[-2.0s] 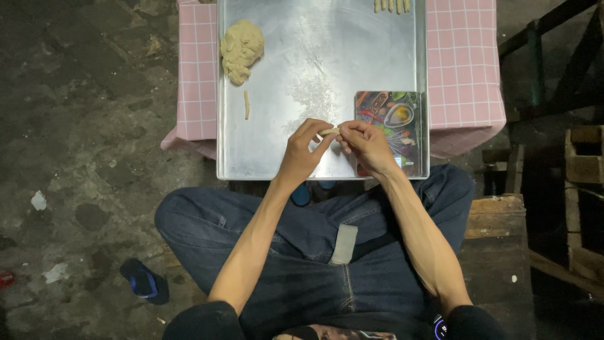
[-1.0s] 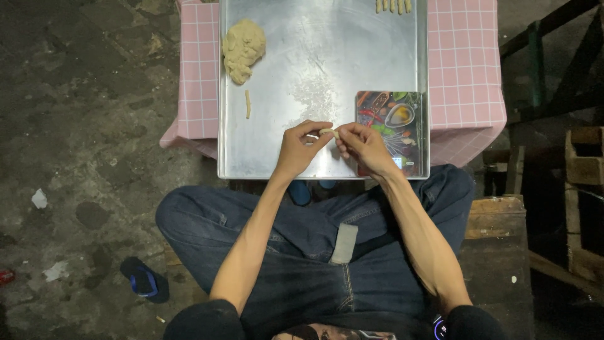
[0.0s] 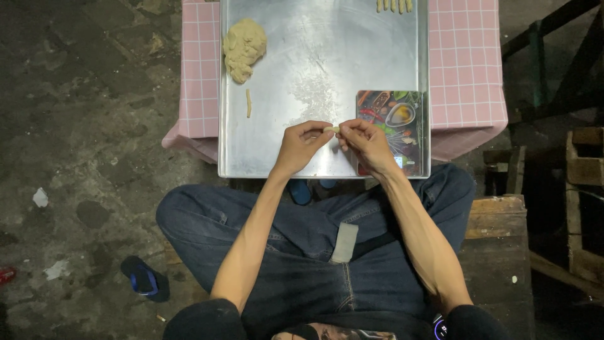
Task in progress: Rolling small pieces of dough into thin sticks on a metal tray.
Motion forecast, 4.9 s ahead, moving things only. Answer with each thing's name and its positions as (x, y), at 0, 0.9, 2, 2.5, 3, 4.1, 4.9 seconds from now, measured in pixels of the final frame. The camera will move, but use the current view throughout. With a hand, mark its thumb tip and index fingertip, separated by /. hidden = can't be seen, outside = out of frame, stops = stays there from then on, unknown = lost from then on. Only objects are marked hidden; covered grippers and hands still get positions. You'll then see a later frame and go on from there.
left hand: (332, 132)/(332, 125) (333, 135)/(334, 126) (328, 133)/(330, 131) (328, 133)/(330, 135) (333, 131)/(331, 121) (330, 130)/(335, 130) (321, 120)/(329, 124)
right hand: (343, 130)/(339, 126) (340, 131)/(339, 128) (331, 139)/(337, 118) (330, 140)/(337, 116) (348, 124)/(341, 119) (338, 130)/(334, 122) (342, 127)/(340, 129)

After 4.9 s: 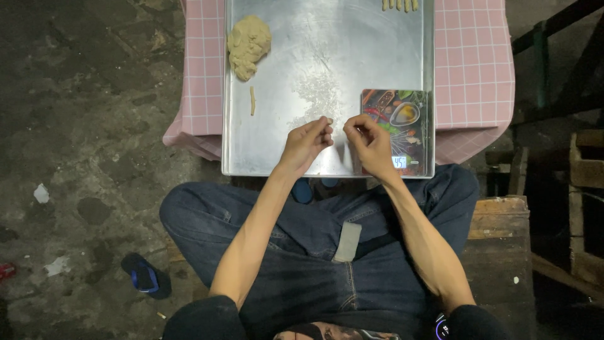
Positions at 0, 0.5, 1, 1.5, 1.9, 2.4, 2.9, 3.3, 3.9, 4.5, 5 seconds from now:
small dough stick: (329, 122) (326, 122) (323, 123) (320, 124) (338, 142) (338, 133) (334, 127) (334, 121) (365, 26) outside outside
left hand: (326, 119)/(334, 122) (311, 110)/(318, 116) (306, 106)/(320, 116) (312, 113)/(331, 123) (333, 140)/(336, 140) (338, 139)/(342, 129) (336, 129)/(337, 120) (332, 121)/(330, 113) (366, 22)/(364, 20) outside outside
right hand: (346, 125)/(345, 128) (312, 50)/(312, 56) (260, 35)/(260, 36) (315, 89)/(321, 106) (338, 147)/(335, 138) (347, 135)/(345, 125) (338, 134)/(337, 125) (348, 127)/(351, 115) (443, 95)/(441, 88) (433, 95)/(427, 88) (430, 96)/(424, 92)

